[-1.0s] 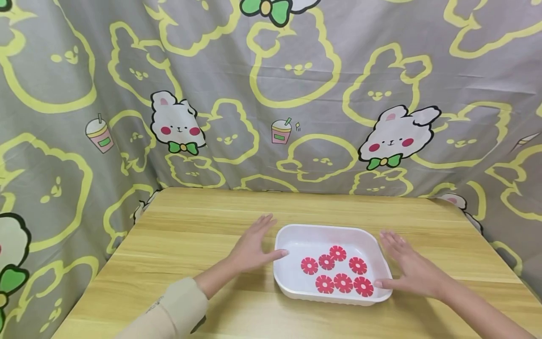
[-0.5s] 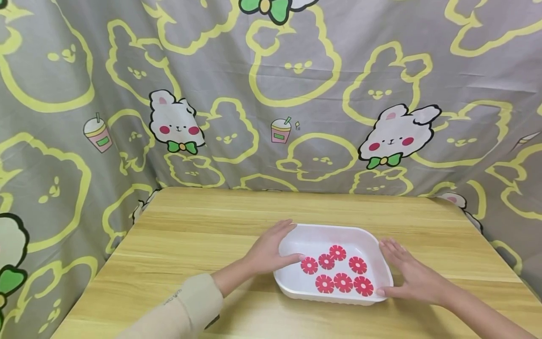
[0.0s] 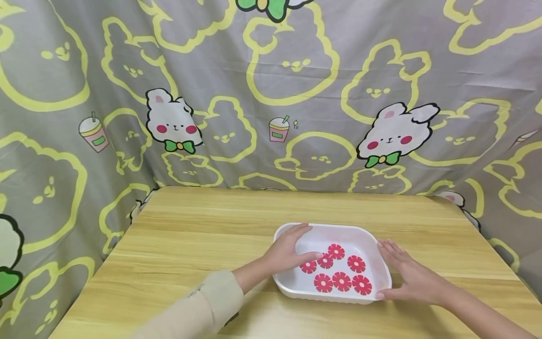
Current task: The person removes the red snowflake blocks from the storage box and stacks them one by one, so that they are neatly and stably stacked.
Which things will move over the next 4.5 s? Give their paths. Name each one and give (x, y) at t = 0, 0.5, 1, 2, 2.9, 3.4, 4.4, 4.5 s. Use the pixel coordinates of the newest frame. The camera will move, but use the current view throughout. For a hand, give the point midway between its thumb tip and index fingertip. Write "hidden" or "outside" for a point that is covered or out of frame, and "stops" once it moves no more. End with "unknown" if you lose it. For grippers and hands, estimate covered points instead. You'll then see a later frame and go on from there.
red snowflake block: (308, 266) (308, 266) (308, 264) (318, 263) (314, 250) (293, 251) (252, 264) (251, 264)
left hand: (318, 242) (315, 255) (307, 266) (316, 268) (312, 254) (290, 255) (248, 269) (247, 270)

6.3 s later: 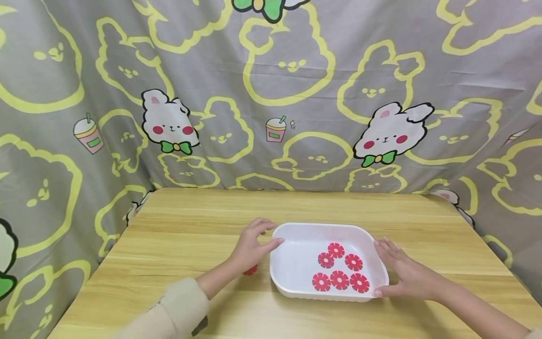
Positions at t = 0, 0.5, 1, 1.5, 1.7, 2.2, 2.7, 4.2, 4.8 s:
red snowflake block: (326, 260) (326, 260) (326, 260) (326, 260) (326, 260) (327, 261) (327, 260) (311, 250) (289, 246)
left hand: (281, 236) (309, 238) (328, 240) (326, 258) (324, 262) (323, 263) (323, 261) (308, 252) (284, 249)

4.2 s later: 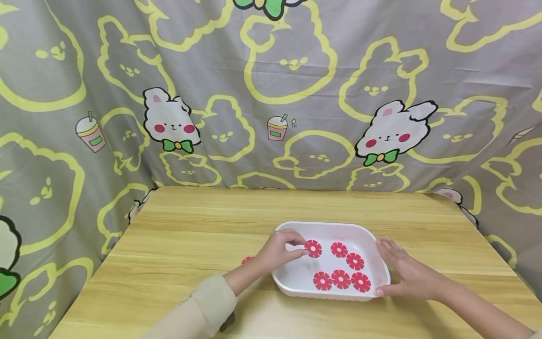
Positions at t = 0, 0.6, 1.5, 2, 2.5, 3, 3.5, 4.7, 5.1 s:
red snowflake block: (313, 249) (290, 245) (258, 250) (250, 263) stops
left hand: (309, 251) (285, 248) (253, 254) (245, 267) (244, 269) (244, 269) (243, 268) (244, 257) (260, 245)

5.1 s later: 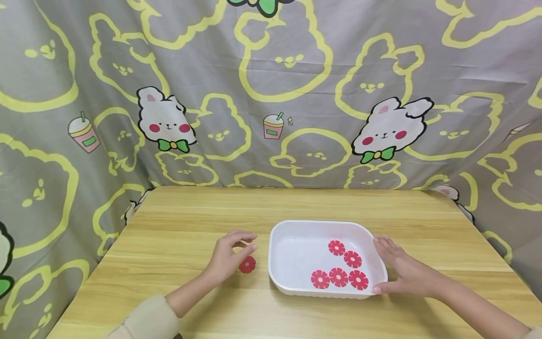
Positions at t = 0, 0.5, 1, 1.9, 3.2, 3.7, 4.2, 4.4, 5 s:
left hand: (257, 244) (290, 245) (320, 255) (319, 279) (319, 282) (320, 285) (316, 280) stops

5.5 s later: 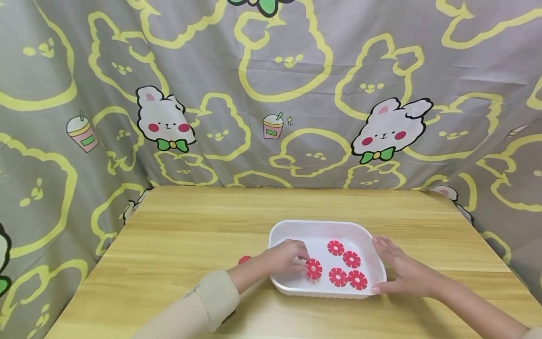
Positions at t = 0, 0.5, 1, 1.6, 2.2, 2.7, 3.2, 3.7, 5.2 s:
red snowflake block: (313, 268) (296, 252) (279, 248) (259, 251) (245, 259) (245, 262) (246, 262) (246, 264) hidden
left hand: (309, 268) (291, 254) (274, 250) (253, 255) (239, 263) (240, 265) (240, 266) (240, 266) (296, 242)

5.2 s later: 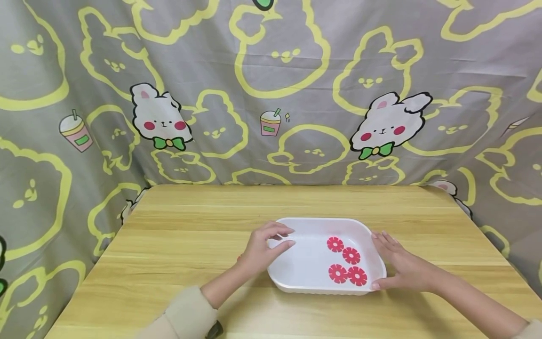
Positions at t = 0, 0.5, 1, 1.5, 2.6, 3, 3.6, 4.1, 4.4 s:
red snowflake block: (338, 273) (338, 273) (338, 273) (338, 273) (337, 266) (330, 256) (313, 250) (285, 246) (269, 247)
left hand: (295, 239) (329, 246) (342, 263) (335, 275) (334, 268) (328, 259) (310, 253) (281, 249) (265, 251)

